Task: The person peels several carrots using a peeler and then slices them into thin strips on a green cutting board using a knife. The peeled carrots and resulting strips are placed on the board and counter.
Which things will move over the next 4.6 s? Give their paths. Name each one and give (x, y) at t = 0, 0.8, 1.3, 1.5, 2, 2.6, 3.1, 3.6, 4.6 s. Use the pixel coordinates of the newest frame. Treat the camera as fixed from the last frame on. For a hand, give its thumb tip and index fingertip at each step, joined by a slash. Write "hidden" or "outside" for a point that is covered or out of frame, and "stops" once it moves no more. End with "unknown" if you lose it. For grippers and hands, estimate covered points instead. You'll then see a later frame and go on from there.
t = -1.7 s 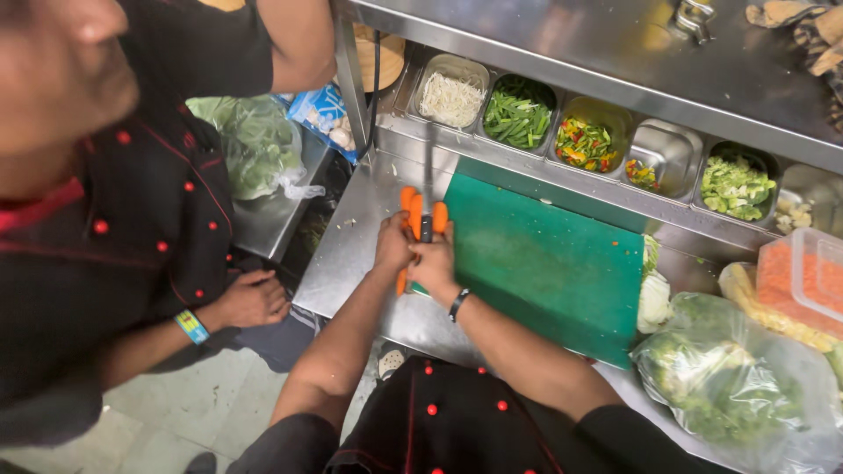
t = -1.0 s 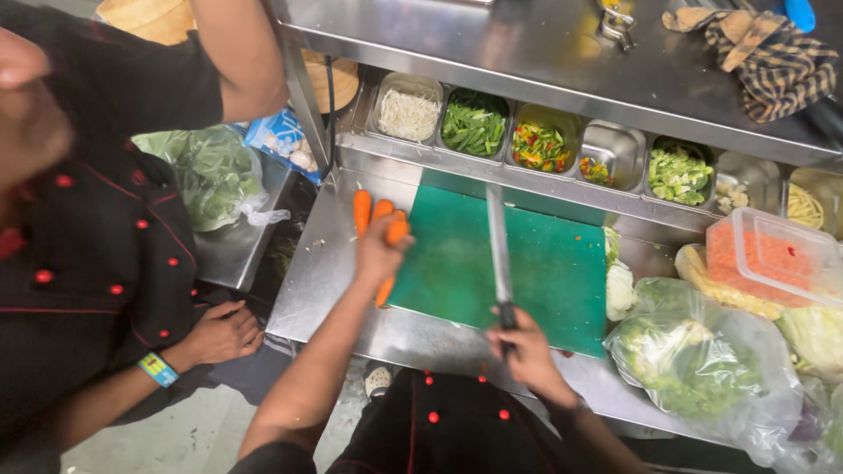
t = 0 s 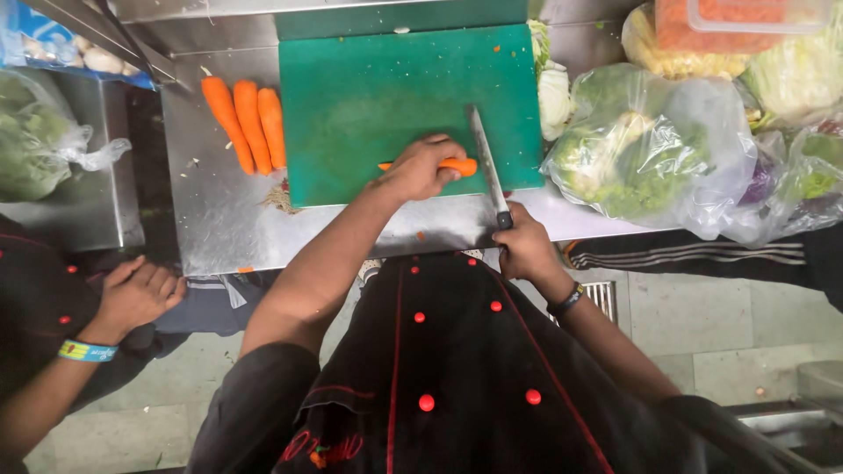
black-handled kitchen knife: (490, 171) (470, 157) (468, 155) (469, 156) (510, 155) (514, 147) (512, 150) (511, 152) (506, 155)
peeled carrot: (431, 166) (425, 171) (421, 167) (418, 177) (393, 152) (347, 73) stops
left hand: (457, 174)/(461, 158) (454, 175)/(465, 161) (449, 173)/(466, 160) (450, 177)/(463, 160) (469, 176)/(479, 150) (511, 203)/(515, 189) (506, 204)/(513, 193) (506, 204)/(511, 195) (273, 198)/(266, 195)
right hand: (508, 249)/(495, 236) (490, 255)/(493, 209) (485, 242)/(493, 216) (486, 237)/(486, 218) (505, 245)/(494, 235) (507, 243)/(499, 235) (506, 245)/(498, 236) (504, 247)/(498, 237) (499, 245)/(492, 237)

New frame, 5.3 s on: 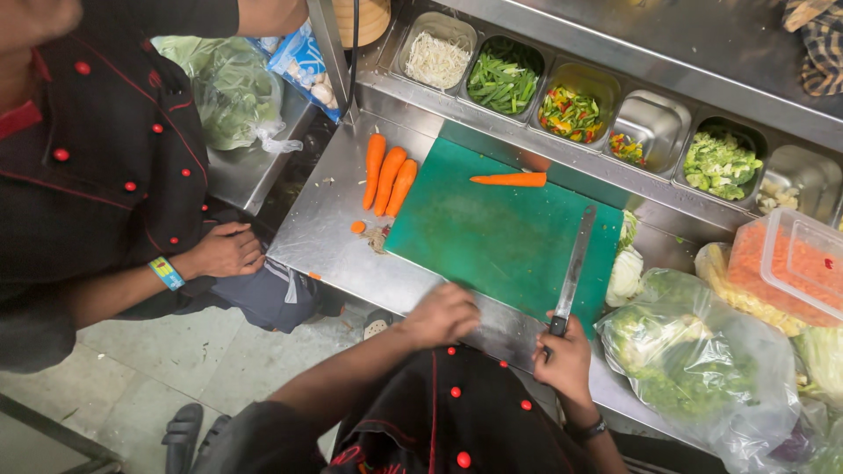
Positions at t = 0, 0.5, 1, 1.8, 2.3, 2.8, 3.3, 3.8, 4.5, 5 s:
black-handled kitchen knife: (573, 274) (549, 303) (545, 320) (559, 304) (522, 262) (509, 276) stops
peeled carrot: (511, 179) (511, 179) (515, 176) (493, 239) (497, 250) stops
left hand: (469, 321)/(472, 312) (404, 281)/(404, 276) (493, 195)/(497, 176) (479, 242)/(499, 237) (496, 258)/(498, 257) stops
right hand: (544, 348)/(537, 337) (538, 376)/(530, 372) (540, 387)/(537, 374) (551, 380)/(542, 368) (536, 331)/(539, 301) (528, 332)/(535, 316) (522, 338)/(529, 317) (522, 345)/(525, 324) (518, 339)/(525, 317) (513, 338)/(521, 319)

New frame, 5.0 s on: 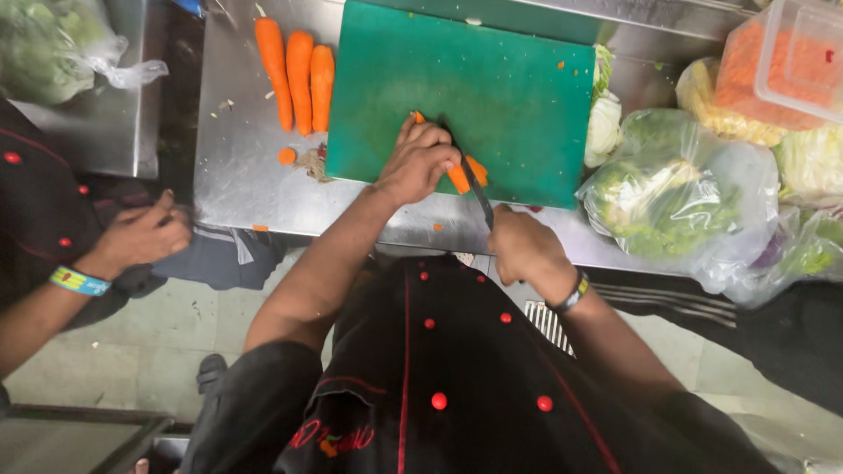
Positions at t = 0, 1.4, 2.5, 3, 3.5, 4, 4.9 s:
black-handled kitchen knife: (472, 179) (463, 175) (507, 161) (493, 168) (492, 179) (484, 172) (478, 180)
peeled carrot: (443, 155) (442, 162) (379, 112) stops
bunch of thin carrot slices: (477, 171) (477, 171) (474, 174) (467, 178) (475, 180) (469, 178) (461, 181)
left hand: (450, 168)/(455, 166) (451, 171)/(451, 167) (465, 180)/(463, 154) (462, 188)/(472, 168) (468, 185)/(486, 173) (462, 181)/(480, 171) (455, 186)/(469, 175)
right hand: (488, 248)/(492, 224) (478, 267)/(483, 224) (502, 247)/(497, 227) (508, 256)/(517, 220) (521, 257)/(521, 233) (511, 253)/(515, 229) (502, 267)/(503, 233)

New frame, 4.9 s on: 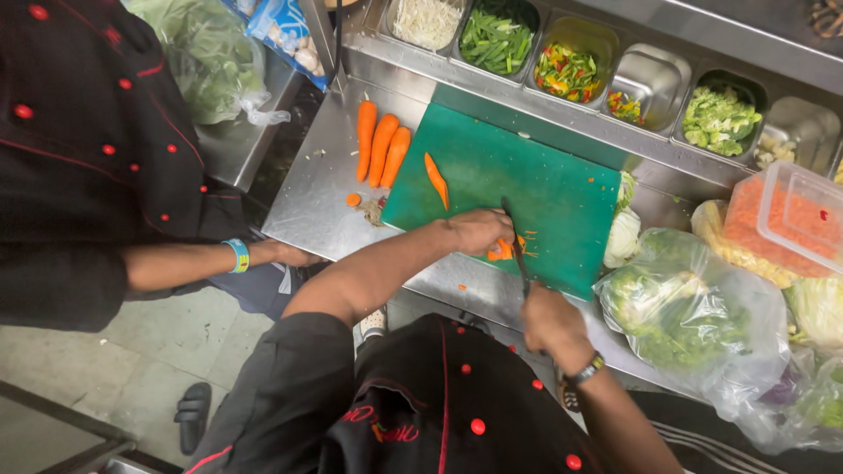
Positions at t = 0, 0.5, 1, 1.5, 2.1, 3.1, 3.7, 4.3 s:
black-handled kitchen knife: (516, 250) (516, 248) (513, 240) (512, 241) (526, 232) (512, 234) (512, 233) (514, 240)
bunch of thin carrot slices: (501, 248) (503, 251) (506, 248) (508, 246) (517, 240) stops
right hand: (525, 333)/(531, 302) (526, 327)/(527, 303) (523, 326)/(530, 293) (525, 325)/(533, 291) (531, 305)/(537, 289) (523, 309)/(531, 287) (521, 324)/(528, 292) (519, 326)/(527, 292)

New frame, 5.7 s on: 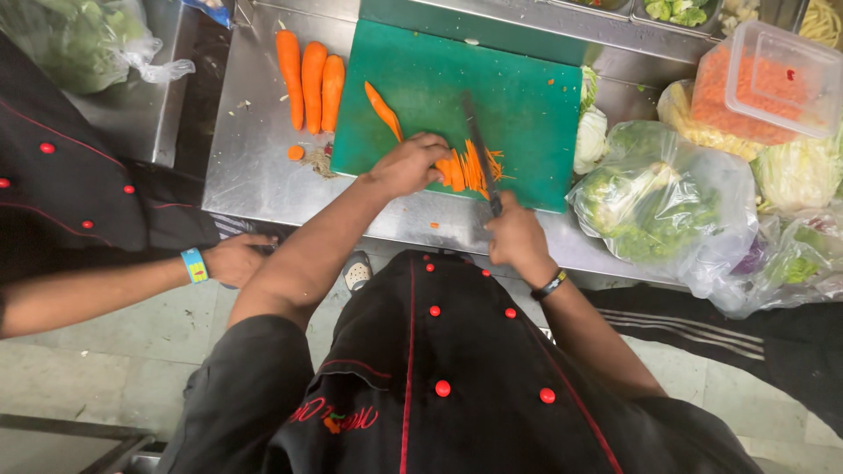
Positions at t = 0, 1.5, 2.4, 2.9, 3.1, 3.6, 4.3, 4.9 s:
black-handled kitchen knife: (481, 155) (457, 164) (454, 165) (449, 167) (444, 165) (462, 156) (460, 173) (470, 160)
peeled carrot: (383, 112) (383, 112) (383, 112) (383, 112) (383, 112) (357, 117) (360, 132) (370, 123)
bunch of thin carrot slices: (465, 169) (473, 167) (473, 165) (469, 172) (463, 175) (408, 224) stops
left hand: (436, 179)/(450, 157) (446, 177)/(450, 171) (443, 174)/(445, 169) (442, 183)/(445, 176) (442, 185)/(444, 175) (332, 135)/(320, 116) (373, 181)/(370, 173) (407, 177)/(351, 120)
right hand: (495, 236)/(495, 215) (486, 235)/(488, 217) (482, 248)/(482, 217) (476, 241)/(478, 219) (470, 222)/(473, 211) (485, 231)/(477, 221) (481, 239)/(470, 228) (483, 240)/(473, 225)

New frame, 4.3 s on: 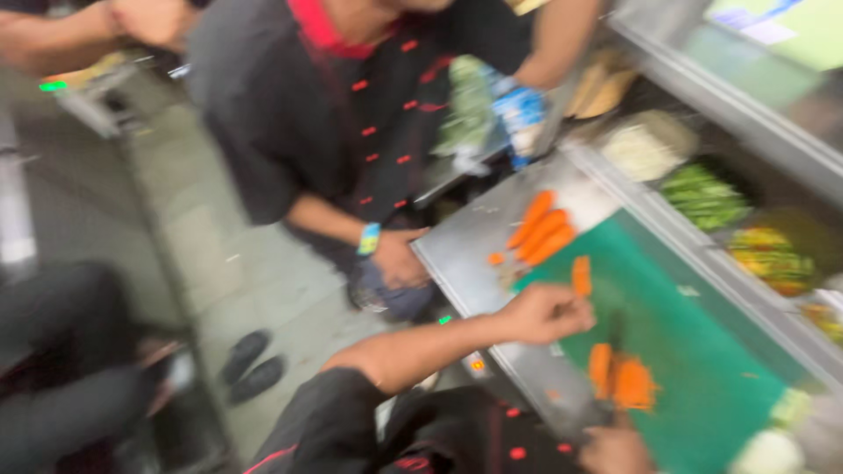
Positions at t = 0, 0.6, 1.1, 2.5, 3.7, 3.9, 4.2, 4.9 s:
black-handled kitchen knife: (614, 370) (631, 368) (612, 368) (628, 381) (614, 380) (610, 370) stops
bunch of thin carrot slices: (623, 378) (623, 378) (623, 378) (636, 377) (650, 383) stops
left hand: (590, 322)/(587, 316) (628, 342)/(615, 279) (579, 333)/(577, 317) (596, 368)/(608, 357) (602, 367)/(605, 366) stops
right hand: (591, 438)/(587, 420) (592, 440)/(593, 420) (582, 438)/(583, 418) (590, 446)/(592, 429) (594, 470)/(606, 440) (588, 448)/(609, 429) (593, 462)/(615, 438) (588, 458)/(609, 432)

